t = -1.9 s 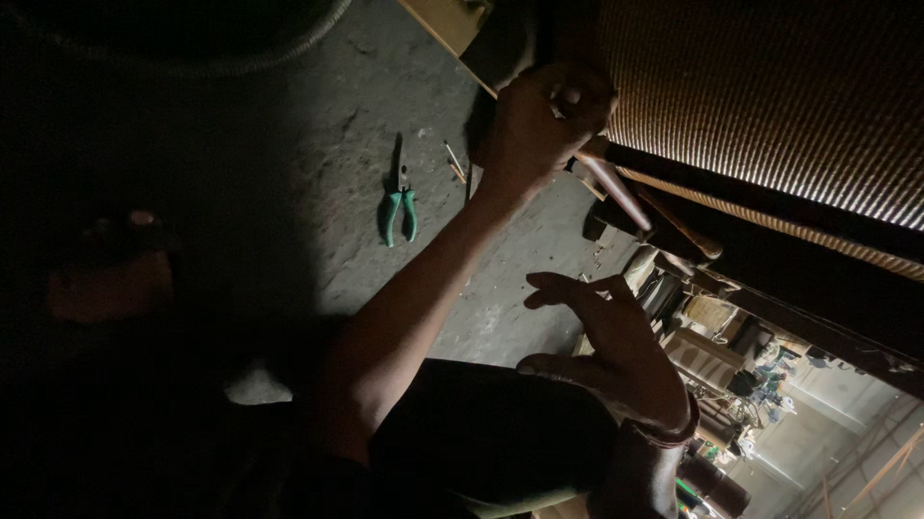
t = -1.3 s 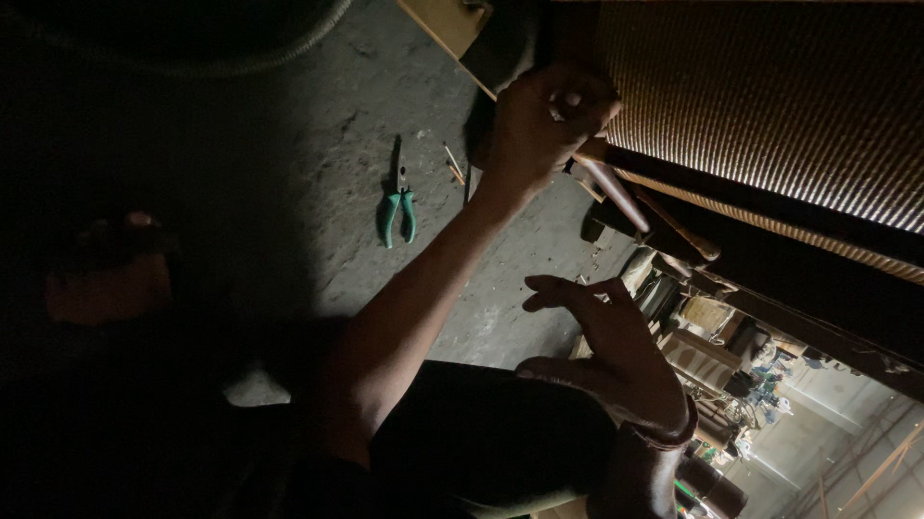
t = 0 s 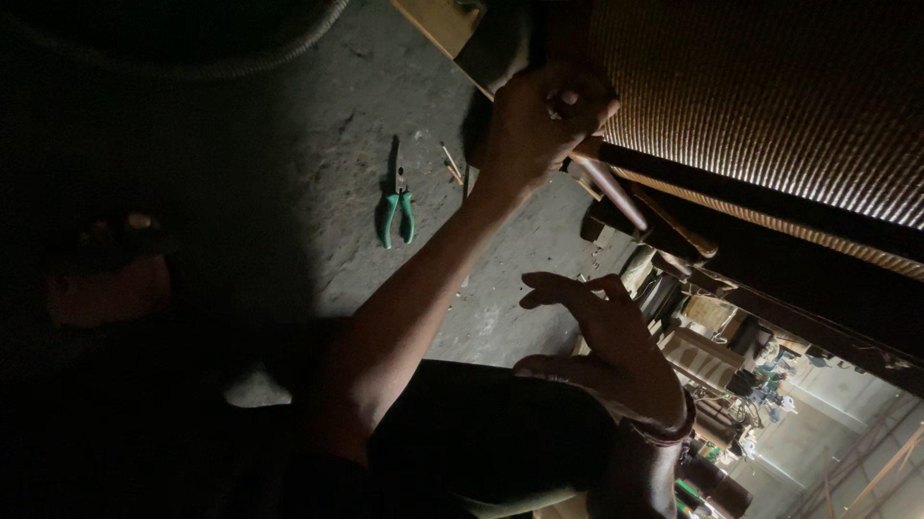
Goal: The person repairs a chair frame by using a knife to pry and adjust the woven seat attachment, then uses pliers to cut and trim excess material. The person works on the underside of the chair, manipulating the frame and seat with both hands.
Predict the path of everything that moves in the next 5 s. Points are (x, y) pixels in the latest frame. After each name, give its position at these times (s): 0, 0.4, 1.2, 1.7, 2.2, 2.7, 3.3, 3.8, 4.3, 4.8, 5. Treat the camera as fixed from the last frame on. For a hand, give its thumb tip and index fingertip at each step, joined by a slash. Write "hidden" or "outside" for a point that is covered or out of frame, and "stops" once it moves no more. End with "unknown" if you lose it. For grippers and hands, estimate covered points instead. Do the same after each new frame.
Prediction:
long knife with dark handle: (466, 186) (466, 186) (466, 186) (466, 186) (466, 186) (466, 186) (466, 186) (466, 186) (466, 186) (481, 263) (486, 254)
left hand: (612, 104)/(606, 103) (611, 105)/(605, 100) (608, 106)/(607, 101) (611, 107)/(606, 103) (610, 109)/(605, 106) (610, 113)/(605, 107) (616, 114)/(613, 111) (599, 122)/(600, 114) unknown
right hand: (520, 381)/(526, 284) (519, 381)/(524, 282) (515, 383)/(520, 284) (515, 381)/(521, 284) (517, 386)/(522, 285) (517, 385)/(520, 287) (518, 385)/(524, 284) (529, 399)/(538, 307) (566, 279)/(581, 269) (463, 261)/(480, 253) (466, 250)/(484, 239)

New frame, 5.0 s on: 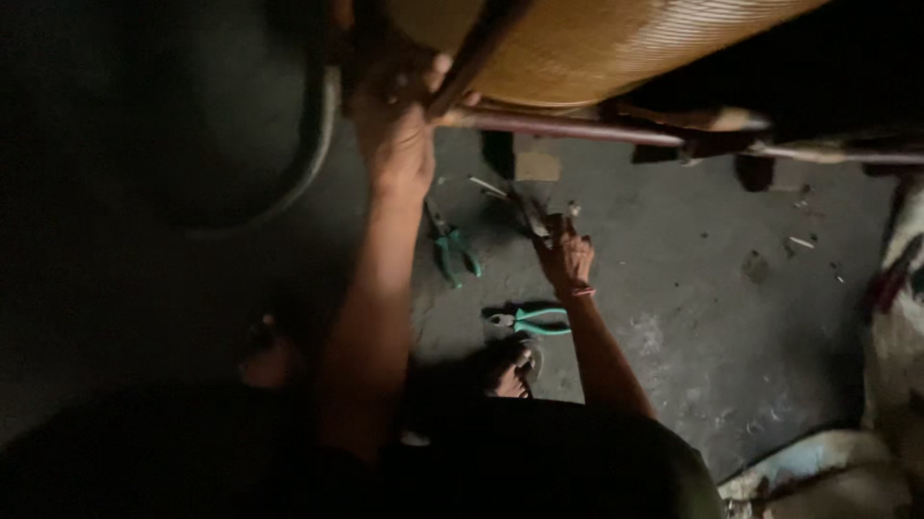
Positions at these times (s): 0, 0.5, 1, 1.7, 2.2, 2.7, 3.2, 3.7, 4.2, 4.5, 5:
long knife with dark handle: (541, 231) (548, 249) (538, 242) (434, 206) (363, 188) (372, 194) (416, 197) (462, 197) (500, 203) (511, 201) (539, 208)
left hand: (425, 78)/(422, 61) (435, 61)/(423, 51) (445, 53)/(435, 53) (440, 40)/(436, 36) (444, 37)/(439, 29) (447, 32)/(444, 26) (452, 33)/(451, 31) (449, 33)/(446, 27) (455, 31)/(449, 26) (448, 33)/(443, 32) (439, 43)/(431, 42)
right hand: (534, 236)/(547, 218) (539, 244)/(540, 235) (534, 233)/(531, 231) (498, 134)/(477, 176) (461, 93)/(440, 100) (471, 87)/(448, 105) (500, 94)/(477, 94) (496, 95)/(472, 96) (508, 100)/(479, 114) (513, 105)/(488, 133) (538, 122)/(513, 152)

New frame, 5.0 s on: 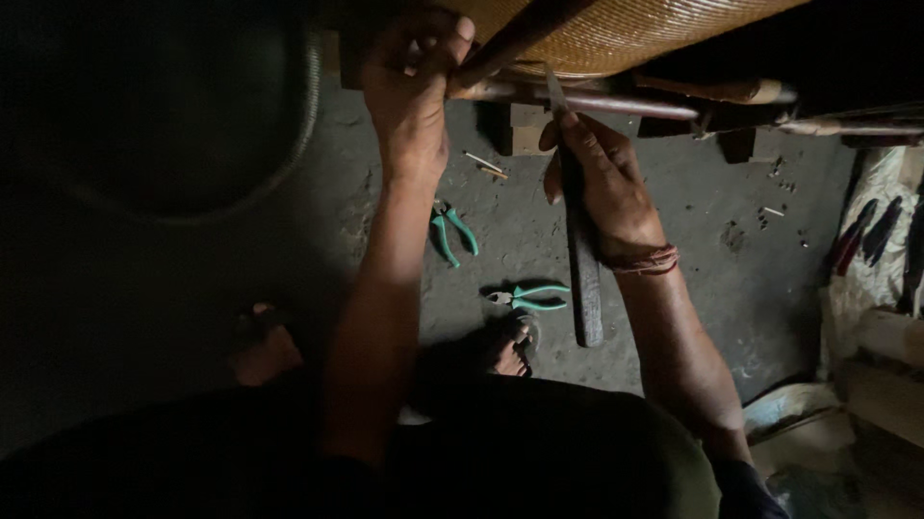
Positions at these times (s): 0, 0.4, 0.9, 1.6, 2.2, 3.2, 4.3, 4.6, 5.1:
long knife with dark handle: (575, 205) (585, 208) (599, 210) (609, 212) (602, 213) (588, 209) (555, 209) stops
left hand: (461, 37)/(452, 37) (446, 49)/(443, 34) (421, 51)/(420, 40) (401, 46)/(401, 33) (404, 53)/(408, 38) (400, 55)/(407, 33) (416, 44)/(417, 30) stops
right hand: (573, 115)/(543, 148) (582, 124)/(549, 157) (598, 128)/(560, 158) (608, 130)/(574, 159) (609, 132)/(571, 156) (606, 126)/(569, 153) (592, 126)/(554, 145) stops

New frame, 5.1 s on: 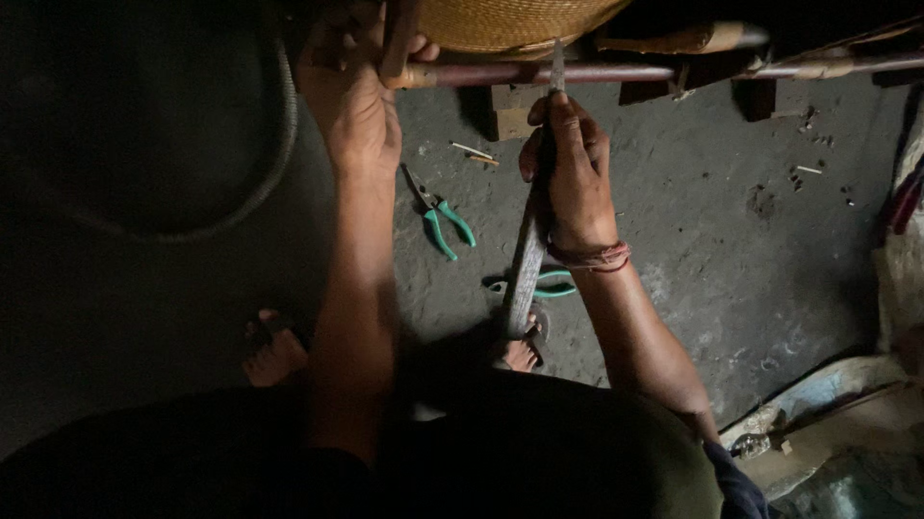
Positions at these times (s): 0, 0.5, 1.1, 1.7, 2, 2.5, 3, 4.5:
long knife with dark handle: (540, 193) (536, 193) (532, 192) (528, 191) (523, 194) (521, 191) (492, 197) (516, 203)
left hand: (378, 34)/(378, 20) (383, 36)/(384, 22) (377, 35)/(383, 25) (378, 36)/(394, 28) (379, 30)/(392, 21) (386, 56)/(370, 20) (423, 29)/(413, 1) (441, 28)/(434, 23)
right hand: (571, 102)/(533, 129) (569, 105)/(533, 125) (568, 103)/(529, 124) (564, 108)/(523, 119) (560, 106)/(519, 130) (548, 104)/(515, 131) (476, 84)/(443, 80) (502, 88)/(479, 121)

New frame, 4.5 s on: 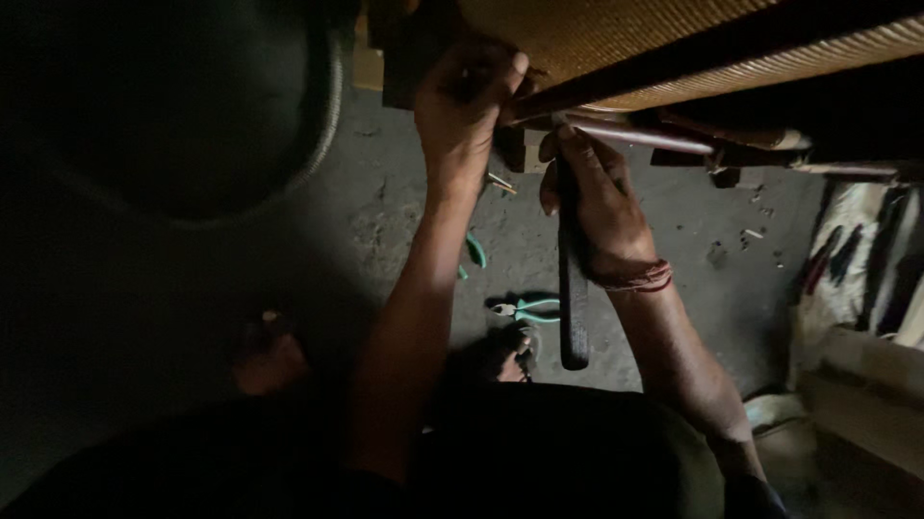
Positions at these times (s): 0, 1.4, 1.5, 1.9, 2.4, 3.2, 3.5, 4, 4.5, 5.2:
long knife with dark handle: (570, 234) (583, 234) (583, 235) (584, 236) (593, 239) (601, 240) (587, 237) (585, 234) (569, 233) (580, 236)
left hand: (515, 67)/(506, 61) (507, 75)/(491, 72) (507, 75)/(494, 74) (504, 78)/(493, 76) (481, 83)/(485, 73) (464, 81)/(468, 71) (468, 86)/(471, 70) (438, 99)/(447, 101) (581, 144)/(584, 149) (595, 141)/(595, 148)
right hand: (574, 132)/(540, 156) (596, 151)/(554, 182) (596, 150)/(554, 182) (593, 152)/(553, 183) (602, 159)/(561, 185) (617, 162)/(578, 185) (611, 160)/(570, 174) (612, 159)/(571, 171) (592, 162)/(558, 154) (599, 233)/(559, 245)

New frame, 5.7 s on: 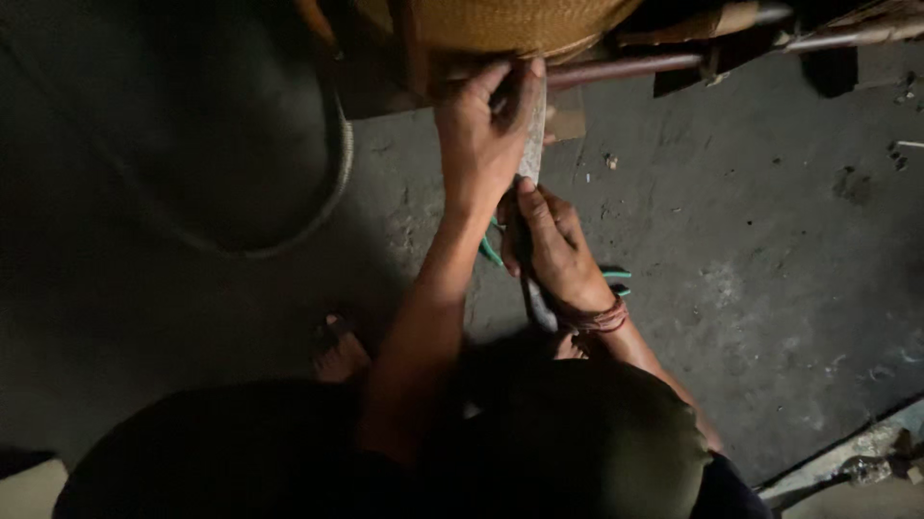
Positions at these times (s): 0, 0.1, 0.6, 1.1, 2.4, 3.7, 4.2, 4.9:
long knife with dark handle: (525, 193) (528, 191) (533, 205) (517, 182) (507, 186) (504, 150) (499, 140) (493, 144)
left hand: (537, 69)/(541, 83) (545, 78)/(554, 96) (535, 84)/(554, 108) (537, 86)/(549, 105) (538, 90)/(543, 121) (532, 78)/(532, 96) (531, 84)/(530, 90) (527, 75)/(536, 103)
right hand: (531, 182)/(507, 219) (535, 184)/(510, 219) (535, 185)/(513, 223) (522, 182)/(495, 195) (515, 175)/(496, 168) (485, 153)/(486, 147) (470, 144)/(482, 126) (485, 150)/(489, 152)

